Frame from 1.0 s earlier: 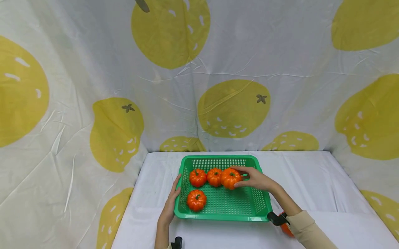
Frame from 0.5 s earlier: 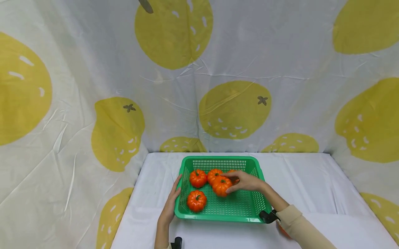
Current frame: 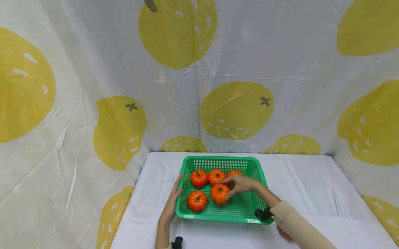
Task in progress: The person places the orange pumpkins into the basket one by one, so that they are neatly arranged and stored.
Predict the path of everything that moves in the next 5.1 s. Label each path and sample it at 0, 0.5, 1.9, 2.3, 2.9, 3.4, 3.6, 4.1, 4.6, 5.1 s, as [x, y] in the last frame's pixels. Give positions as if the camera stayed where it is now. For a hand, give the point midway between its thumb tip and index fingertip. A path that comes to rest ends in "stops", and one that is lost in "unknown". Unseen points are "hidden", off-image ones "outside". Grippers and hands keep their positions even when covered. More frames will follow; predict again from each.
small orange pumpkin: [286, 233] [286, 233] [286, 233] [286, 233] [297, 227] [291, 217] [290, 214] [289, 191] [268, 182] [252, 186]
right hand: [225, 192] [224, 195] [264, 186] [302, 207] [301, 226] [296, 218] [295, 216] [296, 193] [274, 183] [256, 185]

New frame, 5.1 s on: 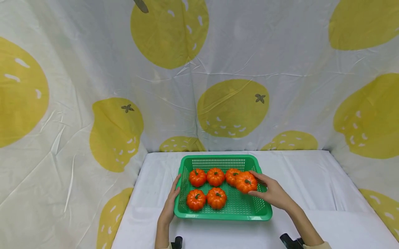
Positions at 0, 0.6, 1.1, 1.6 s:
small orange pumpkin: [246, 183] [239, 193] [237, 201] [237, 201]
right hand: [254, 182] [244, 194] [245, 201] [243, 201]

